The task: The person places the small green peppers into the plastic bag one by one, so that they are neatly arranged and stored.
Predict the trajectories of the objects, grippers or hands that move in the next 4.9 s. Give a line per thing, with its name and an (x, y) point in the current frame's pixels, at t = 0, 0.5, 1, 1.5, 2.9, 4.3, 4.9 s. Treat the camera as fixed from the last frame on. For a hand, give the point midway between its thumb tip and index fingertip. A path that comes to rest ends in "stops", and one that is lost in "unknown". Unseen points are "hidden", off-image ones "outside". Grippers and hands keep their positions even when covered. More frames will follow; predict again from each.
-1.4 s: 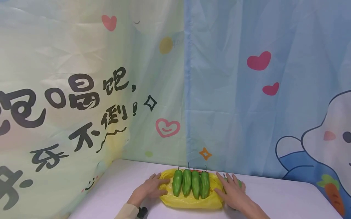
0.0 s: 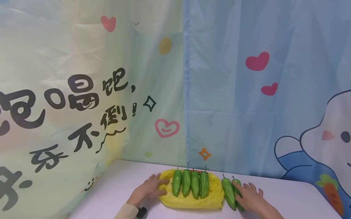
small green pepper: (238, 193) (238, 193) (238, 193) (238, 193) (238, 186) (226, 182) (220, 180)
right hand: (237, 188) (236, 190) (236, 190) (237, 190) (236, 184) (225, 178) (218, 177)

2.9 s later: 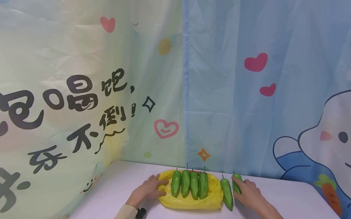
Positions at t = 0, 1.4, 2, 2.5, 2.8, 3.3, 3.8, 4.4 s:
small green pepper: (237, 186) (225, 182) (219, 180) (213, 179) (209, 178) (203, 177) (197, 177) hidden
right hand: (235, 184) (224, 179) (217, 177) (212, 176) (209, 175) (203, 174) (198, 174) unknown

